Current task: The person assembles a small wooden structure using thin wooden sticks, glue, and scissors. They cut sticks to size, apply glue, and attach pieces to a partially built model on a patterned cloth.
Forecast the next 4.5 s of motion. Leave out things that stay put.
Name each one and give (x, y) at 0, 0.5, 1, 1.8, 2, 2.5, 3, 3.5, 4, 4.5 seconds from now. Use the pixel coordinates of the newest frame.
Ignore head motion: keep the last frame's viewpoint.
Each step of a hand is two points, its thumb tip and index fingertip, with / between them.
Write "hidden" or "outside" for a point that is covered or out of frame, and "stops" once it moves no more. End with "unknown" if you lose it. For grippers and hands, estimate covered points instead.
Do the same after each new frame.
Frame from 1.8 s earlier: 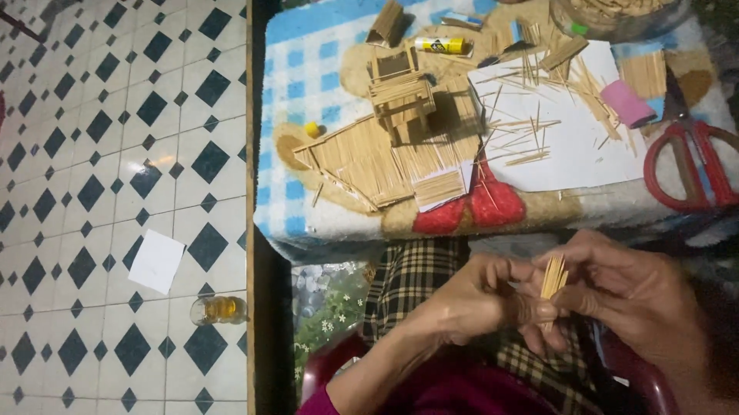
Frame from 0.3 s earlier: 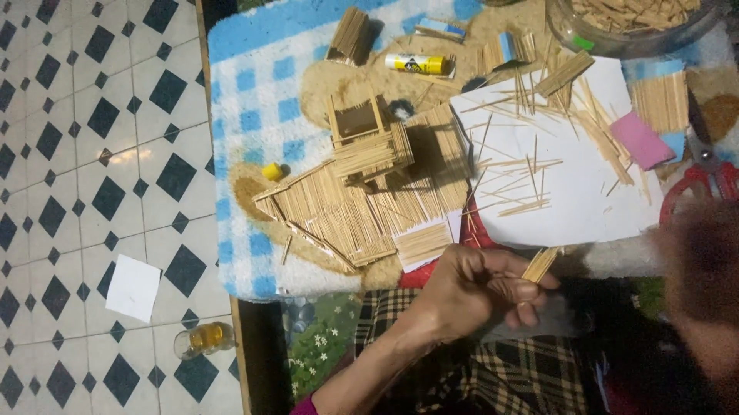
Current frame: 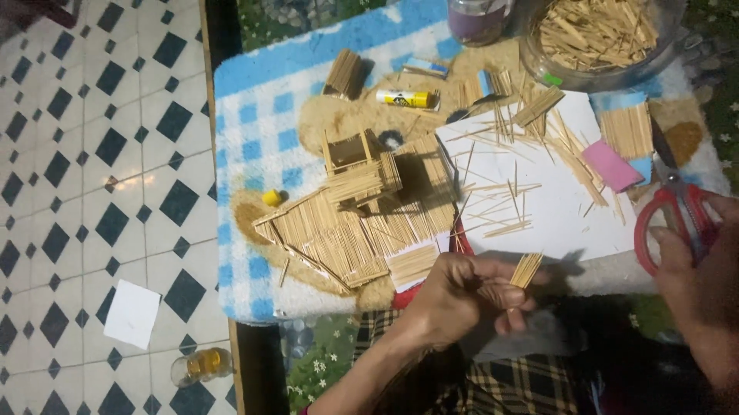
bundle of thin wooden sticks: (525, 271) (531, 271) (541, 280) (571, 304) (577, 304) (571, 283) (565, 289) (576, 280) (584, 281) (604, 288)
red-handled scissors: (678, 202) (688, 275) (696, 336) (604, 333) (607, 337) (601, 313) (608, 318) (614, 312) (620, 314) (625, 313)
left hand: (527, 296)/(536, 287) (532, 299)/(539, 292) (529, 307)/(558, 295) (532, 329)/(571, 298) (544, 324)/(571, 302) (559, 299)/(564, 296) (548, 302)/(561, 293) (551, 292)/(573, 286) (550, 297)/(580, 286) (568, 306)/(594, 279)

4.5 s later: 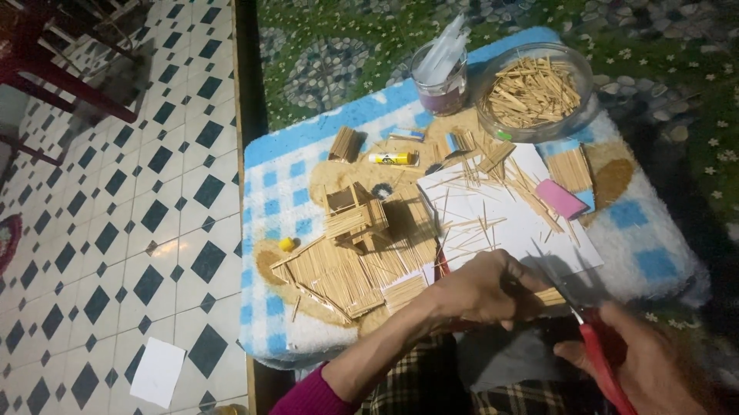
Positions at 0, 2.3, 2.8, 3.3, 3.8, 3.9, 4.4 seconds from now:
bundle of thin wooden sticks: (550, 296) hidden hidden (415, 386) (403, 394) (413, 394) (413, 339)
red-handled scissors: (583, 323) (629, 225) (629, 225) (629, 225) (629, 225) (629, 225) hidden
pink sanding pad: (559, 198) (454, 387) (462, 360) (473, 321) (461, 340) (442, 342) (482, 292)
right hand: (571, 337)/(590, 330) (436, 407)/(462, 413) unknown

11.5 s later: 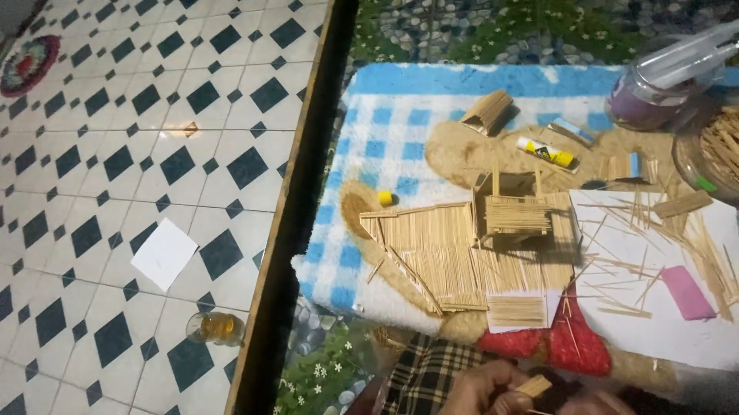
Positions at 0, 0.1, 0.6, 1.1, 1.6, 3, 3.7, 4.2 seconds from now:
bundle of thin wooden sticks: (532, 386) (526, 378) (513, 358) (517, 360) (516, 358) (523, 372) (523, 371) (515, 362)
single thin wooden stick: hidden (558, 406) (612, 226) (528, 178) (524, 184) stops
single thin wooden stick: hidden hidden hidden hidden hidden hidden (543, 389) (635, 275)
left hand: (527, 393)/(528, 394) (524, 385)/(524, 389) (516, 370)/(518, 374) (521, 366)/(521, 375) (518, 366)/(518, 375) (530, 392)/(526, 397) (528, 389)/(525, 392) (520, 377)/(517, 382)

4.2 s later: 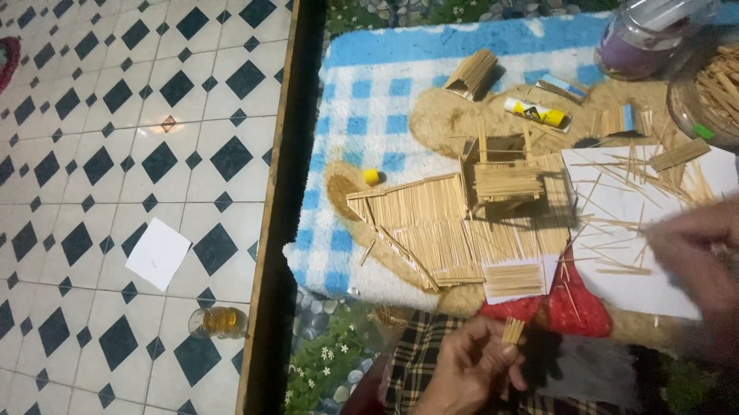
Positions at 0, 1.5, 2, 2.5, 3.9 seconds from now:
bundle of thin wooden sticks: (512, 332) (503, 321) (509, 319) (511, 338) (543, 383)
single thin wooden stick: (629, 233) (502, 151) stops
left hand: (516, 346)/(514, 352) (509, 331)/(509, 340) (516, 337)/(511, 340) (518, 353)/(517, 354) (540, 389)/(542, 384)
right hand: (659, 231)/(642, 236) (579, 140)/(582, 123) (456, 214)/(461, 203) (552, 329)/(547, 308) (526, 136)/(527, 135)

